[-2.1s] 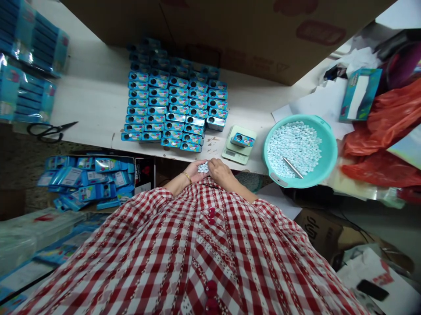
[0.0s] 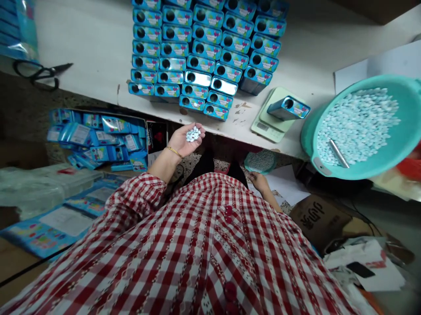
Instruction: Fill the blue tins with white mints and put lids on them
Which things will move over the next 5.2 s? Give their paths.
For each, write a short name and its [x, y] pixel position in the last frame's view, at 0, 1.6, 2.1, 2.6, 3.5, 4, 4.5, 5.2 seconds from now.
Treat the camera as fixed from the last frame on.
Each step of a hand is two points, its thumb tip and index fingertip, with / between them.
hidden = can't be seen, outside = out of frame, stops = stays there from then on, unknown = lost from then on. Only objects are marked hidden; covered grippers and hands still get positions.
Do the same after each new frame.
handful of white mints: [193, 135] [156, 145] [165, 148] [167, 157] [241, 168] [249, 156] [241, 156] [226, 160]
left hand: [193, 124]/[200, 123] [158, 133]/[162, 136] [168, 138]/[171, 142] [171, 150]/[177, 149] [245, 160]/[253, 159] [252, 149]/[261, 147] [243, 149]/[250, 147] [228, 152]/[233, 148]

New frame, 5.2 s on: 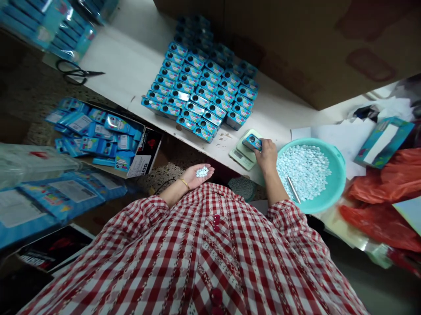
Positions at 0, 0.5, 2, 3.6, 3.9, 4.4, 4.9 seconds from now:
handful of white mints: [202, 172] [190, 167] [224, 164] hidden hidden hidden hidden
blue mint tin: [253, 142] [229, 127] [229, 127] [229, 127] [229, 127] [229, 127] hidden
pale green digital scale: [247, 151] [248, 148] [358, 134] [296, 115] stops
teal basin of white mints: [308, 175] [308, 175] [308, 175] [291, 173] [291, 173] [281, 168] [274, 178]
left hand: [205, 167]/[209, 164] [193, 162]/[195, 160] [227, 159]/[230, 157] [278, 166]/[275, 152] [271, 170]/[272, 165] [260, 170]/[262, 162] [249, 168]/[257, 161]
right hand: [255, 147]/[258, 139] [244, 144]/[249, 136] [367, 130]/[393, 124] [321, 210]/[318, 206] [299, 202]/[296, 197] [294, 197]/[294, 192] [259, 213]/[260, 211]

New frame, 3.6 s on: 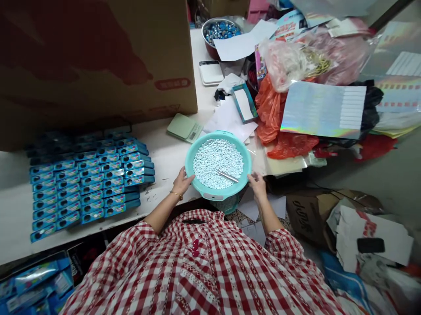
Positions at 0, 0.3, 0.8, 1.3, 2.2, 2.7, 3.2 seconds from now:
teal basin of white mints: [218, 164] [218, 166] [207, 170] [207, 185] [243, 217] [254, 226] [253, 226]
left hand: [194, 175]/[187, 166] [194, 181]/[191, 177] [189, 188]/[186, 180] [181, 194]/[185, 182] [214, 190]/[213, 187] unknown
right hand: [249, 174]/[252, 170] [236, 182]/[234, 179] [231, 181]/[229, 177] [218, 219]/[219, 217] unknown

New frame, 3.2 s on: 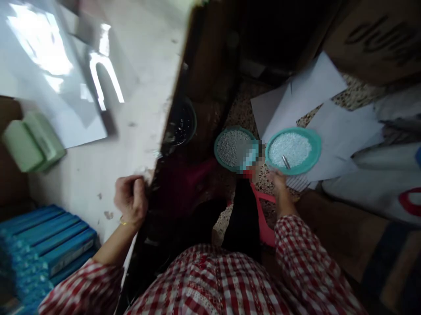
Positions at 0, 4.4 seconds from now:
metal bowl of blue lids: [182, 122] [150, 185]
left hand: [139, 181]/[140, 180] [125, 277]/[131, 255]
right hand: [271, 172]/[273, 169] [124, 261]/[156, 258]

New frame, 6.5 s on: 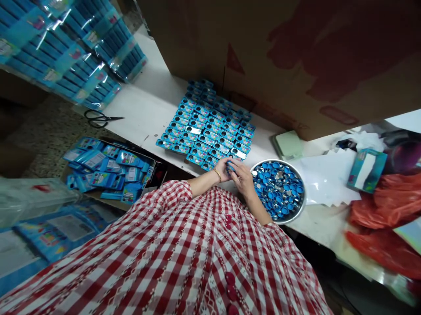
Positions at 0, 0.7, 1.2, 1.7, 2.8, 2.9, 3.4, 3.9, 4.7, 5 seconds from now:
handful of blue lids: [229, 168] [213, 150] [205, 142] [197, 146] [198, 146] [197, 146] [203, 143] [213, 138] [219, 143] [216, 142]
left hand: [233, 157]/[238, 159] [216, 141]/[218, 141] [207, 134]/[208, 133] [198, 139]/[200, 138] [199, 137]/[202, 137] [198, 138]/[201, 137] [206, 135]/[208, 135] [218, 129]/[221, 130] [225, 134]/[224, 137] [222, 133]/[221, 136]
right hand: [231, 171]/[227, 163] [248, 128]/[248, 126] [239, 113]/[242, 111] [238, 109]/[241, 107] [209, 160]/[205, 160] [212, 154]/[209, 151] [247, 123]/[246, 120] [242, 122]/[243, 118] [246, 130]/[243, 131] [242, 132]/[243, 128]

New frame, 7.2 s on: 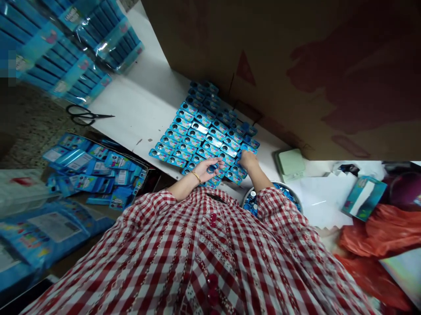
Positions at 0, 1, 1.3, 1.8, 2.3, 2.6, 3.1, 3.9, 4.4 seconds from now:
handful of blue lids: [212, 169] [217, 182] [214, 179] [209, 182] [204, 184] [212, 186] [203, 181] [197, 182] [186, 179]
left hand: [218, 163]/[221, 160] [222, 176]/[223, 175] [219, 171]/[222, 172] [218, 173]/[216, 173] [215, 179]/[211, 178] [217, 178]/[217, 181] [207, 174]/[211, 172] [201, 174]/[202, 176] [190, 171]/[189, 172]
right hand: [239, 163]/[242, 155] [224, 177]/[219, 173] [240, 170]/[238, 168] [235, 168]/[239, 161] [233, 168]/[237, 162] [219, 181]/[216, 178] [229, 174]/[234, 168] [203, 180]/[200, 178] [205, 180]/[205, 179]

